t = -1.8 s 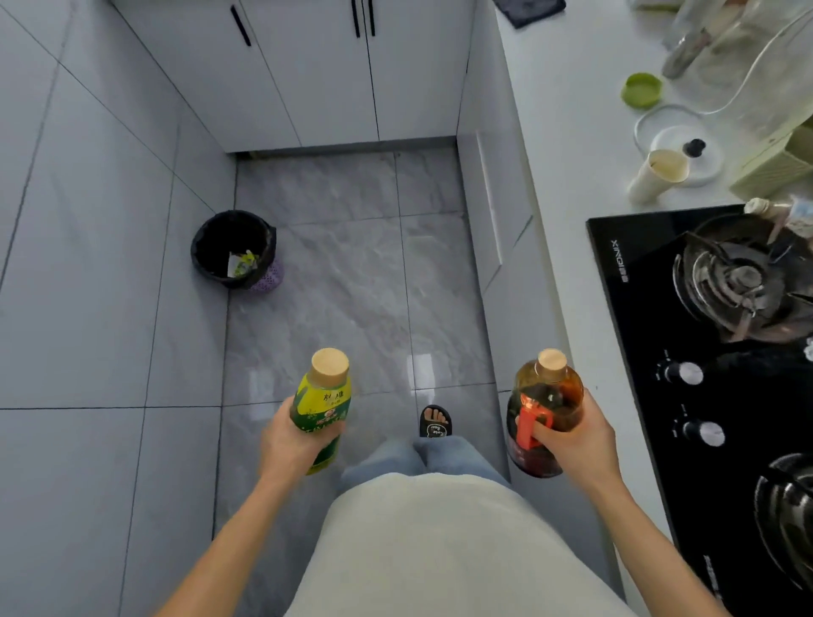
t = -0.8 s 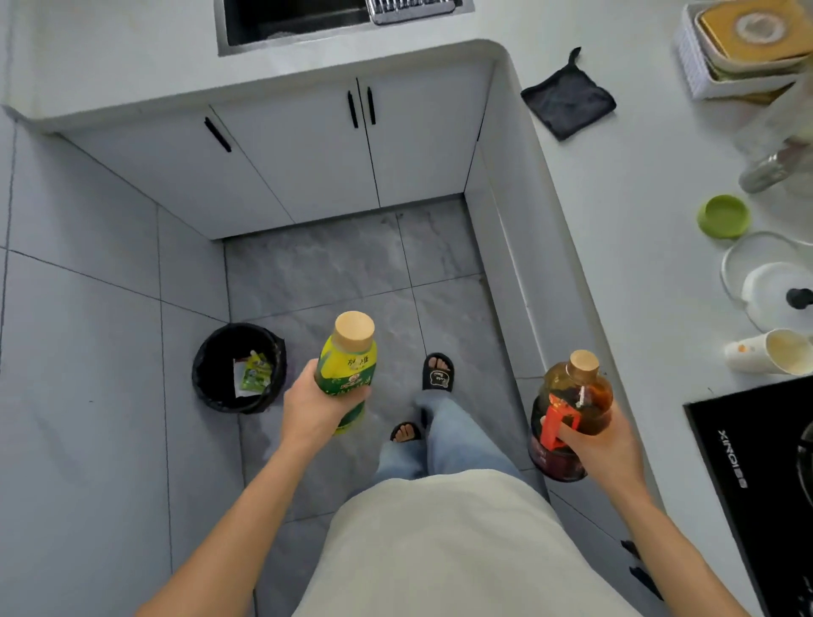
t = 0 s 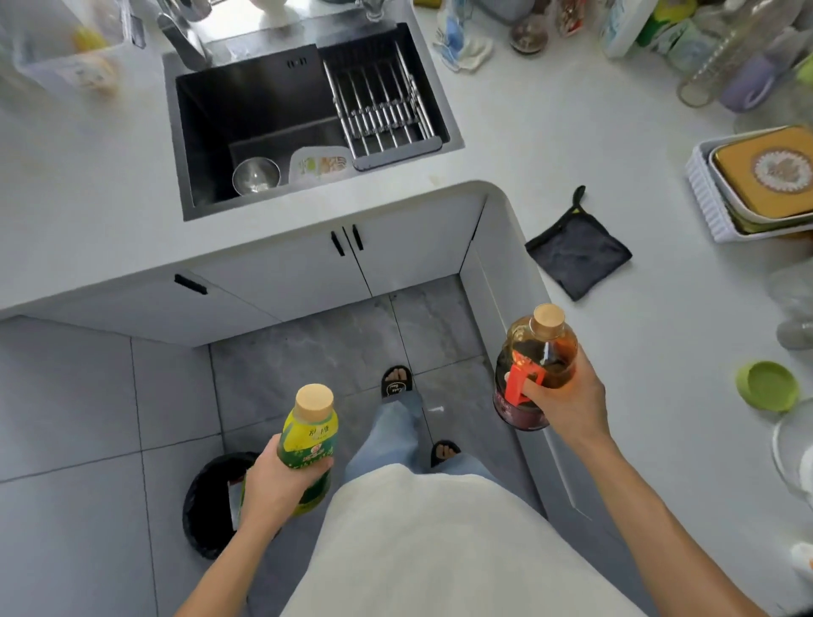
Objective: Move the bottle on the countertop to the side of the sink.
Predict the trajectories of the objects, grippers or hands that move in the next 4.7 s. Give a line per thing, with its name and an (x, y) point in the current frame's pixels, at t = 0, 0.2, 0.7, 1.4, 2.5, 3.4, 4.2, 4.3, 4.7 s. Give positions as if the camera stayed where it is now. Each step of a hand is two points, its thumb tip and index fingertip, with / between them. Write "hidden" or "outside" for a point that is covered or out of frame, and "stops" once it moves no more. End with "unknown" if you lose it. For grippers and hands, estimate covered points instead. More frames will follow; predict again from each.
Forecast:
yellow-green bottle with tan cap: (306, 445) (314, 382) (386, 263) (494, 144) (571, 80) (559, 62) (559, 62) (559, 62) hidden
dark sauce bottle with red handle: (533, 369) (527, 351) (569, 351) (640, 178) (660, 82) (634, 78) (634, 78) (634, 78) hidden
left hand: (331, 461)/(306, 446) (330, 389)/(306, 375) (408, 243)/(394, 220) (542, 84)/(524, 68) (612, 31)/(598, 10) (475, 180)/(480, 184) (524, 305)/(516, 313) (528, 337)/(520, 346) (518, 395)/(509, 391)
right hand: (515, 379)/(541, 344) (503, 348)/(530, 316) (552, 328)/(587, 300) (629, 120)/(676, 102) (646, 29)/(694, 12) (574, 242)/(571, 239) (389, 428)/(388, 421) (367, 441)/(369, 434) (382, 534)/(390, 530)

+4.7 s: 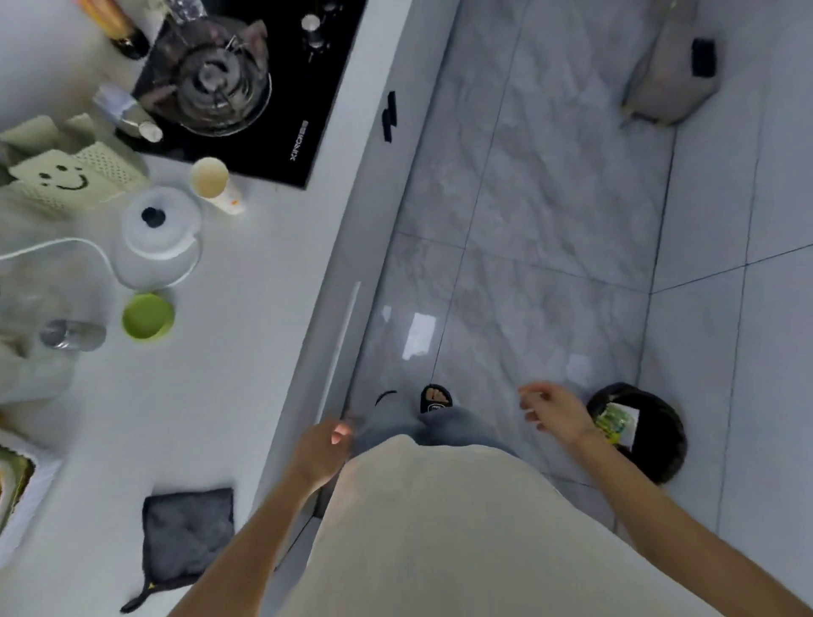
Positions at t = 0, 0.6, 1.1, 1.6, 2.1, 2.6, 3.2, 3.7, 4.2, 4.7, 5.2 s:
left hand: (346, 436)/(351, 442) (380, 259)/(382, 271) (465, 127)/(461, 141) (449, 111)/(448, 123) outside outside outside outside outside outside outside
right hand: (528, 399)/(520, 397) (558, 296)/(548, 295) (617, 246)/(607, 247) (630, 20)/(624, 26) (641, 35)/(634, 41) outside outside outside outside outside outside

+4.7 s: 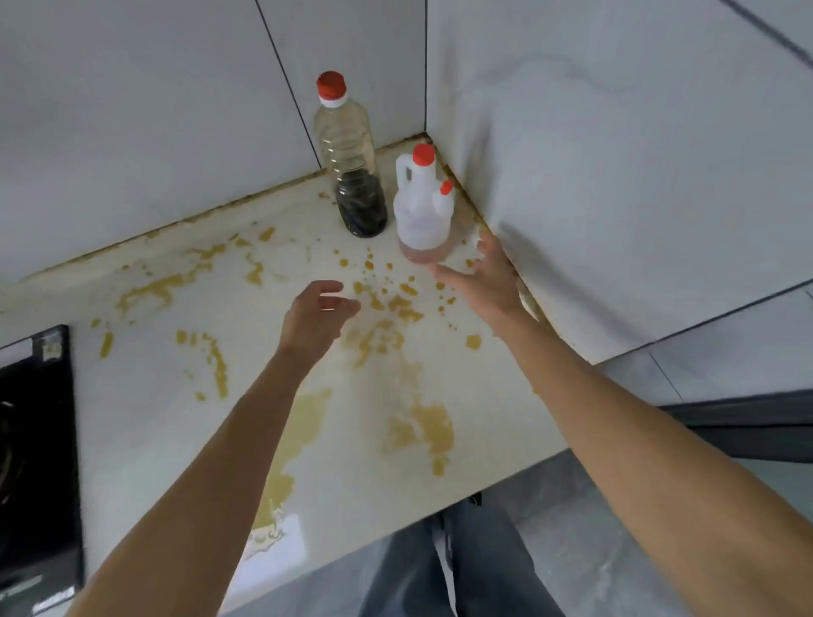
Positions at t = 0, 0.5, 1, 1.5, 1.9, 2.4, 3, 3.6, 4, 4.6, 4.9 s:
clear red-capped bottle of dark liquid: (351, 159) (350, 153) (342, 158) (312, 280) (301, 418) (278, 548) outside outside outside outside outside
white plastic jug with red caps: (423, 207) (428, 200) (446, 203) (496, 295) (532, 402) (534, 453) (297, 567) outside outside outside outside
left hand: (358, 303)/(345, 290) (385, 207)/(339, 181) (377, 208)/(334, 182) (357, 348)/(317, 297) (340, 496)/(299, 428) (329, 614)/(271, 567) outside outside outside outside outside
right hand: (428, 265)/(473, 227) (393, 244)/(441, 193) (413, 252)/(432, 213) (455, 355)/(485, 300) (493, 477)/(527, 401) (519, 554)/(530, 472) outside/(279, 615) outside outside outside outside

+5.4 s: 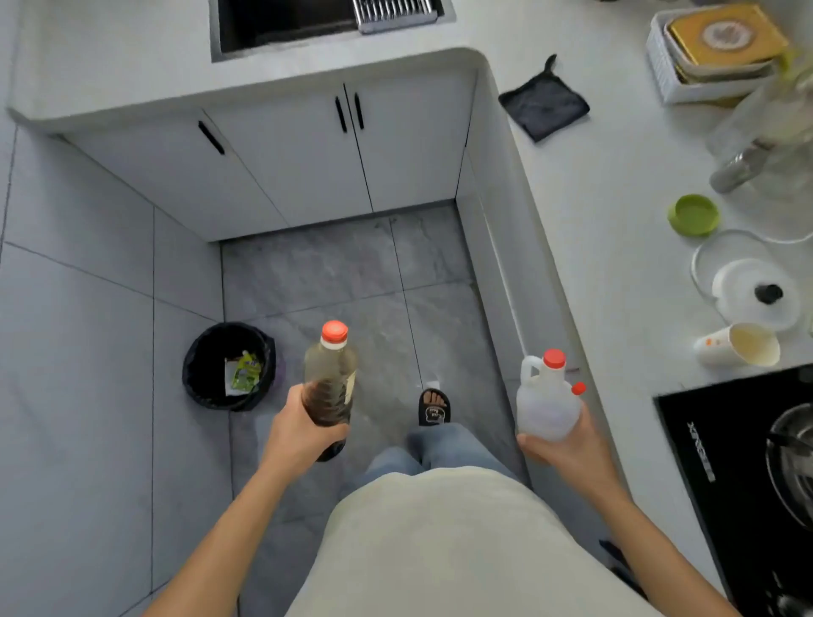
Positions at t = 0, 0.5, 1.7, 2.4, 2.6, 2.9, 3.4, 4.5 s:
clear red-capped bottle of dark liquid: (329, 387) (288, 312) (379, 34) outside outside outside outside outside
white plastic jug with red caps: (547, 401) (482, 216) (524, 52) outside outside outside outside outside
dark gray cloth with loop: (544, 104) (544, 104) (544, 104) (544, 104) (544, 104) (544, 104) (544, 104) (561, 100)
left hand: (348, 431)/(320, 393) (307, 357)/(281, 331) (374, 78)/(367, 62) outside outside outside outside (508, 81)/(529, 71)
right hand: (521, 442)/(544, 404) (457, 251)/(488, 222) (489, 75)/(520, 72) outside outside outside outside (542, 101)/(560, 97)

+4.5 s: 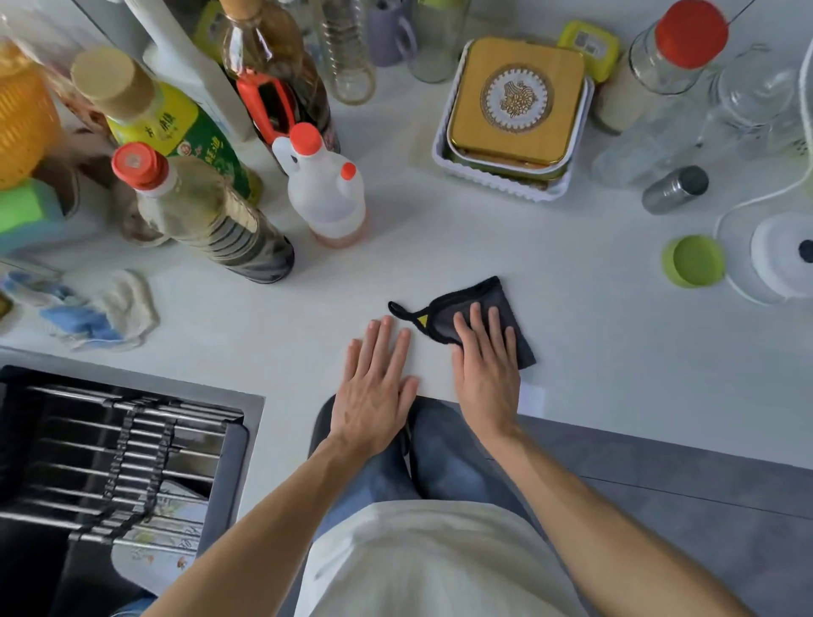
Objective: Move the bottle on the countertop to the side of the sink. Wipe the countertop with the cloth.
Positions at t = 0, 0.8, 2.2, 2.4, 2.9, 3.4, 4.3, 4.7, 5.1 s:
dark gray cloth with loop: (475, 323) (516, 399) outside outside outside outside outside outside outside
left hand: (411, 376)/(398, 331) (373, 437)/(383, 428) (626, 502)/(606, 495) (680, 503)/(660, 505) outside outside outside outside outside
right hand: (462, 344)/(464, 317) (507, 401)/(517, 388) outside outside outside outside outside outside outside

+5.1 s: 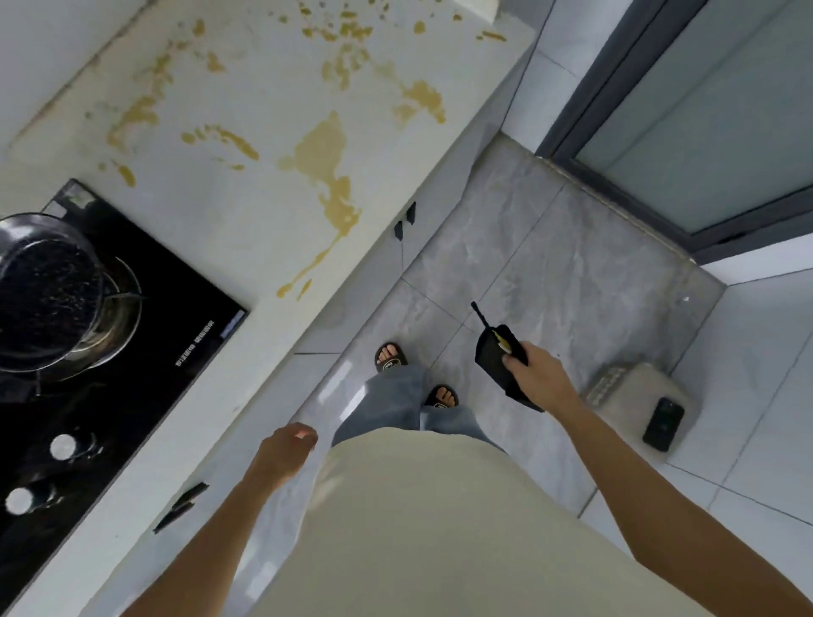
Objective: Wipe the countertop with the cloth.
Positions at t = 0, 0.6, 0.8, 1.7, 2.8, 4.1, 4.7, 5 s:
dark gray cloth with loop: (504, 365) (410, 262) (329, 222) (286, 263) (328, 200) (305, 168) (267, 150) (219, 148)
left hand: (310, 438)/(311, 440) (299, 334)/(306, 327) (277, 326)/(273, 315) (299, 339)/(261, 321) (303, 331)/(269, 318) (300, 303)/(276, 302) (279, 255)/(253, 245) (281, 255)/(253, 245)
right hand: (509, 355)/(509, 358) (417, 256)/(416, 264) (336, 212)/(329, 218) (280, 300)/(255, 270) (315, 232)/(301, 199) (298, 202)/(280, 172) (257, 182)/(240, 158) (204, 179)/(191, 152)

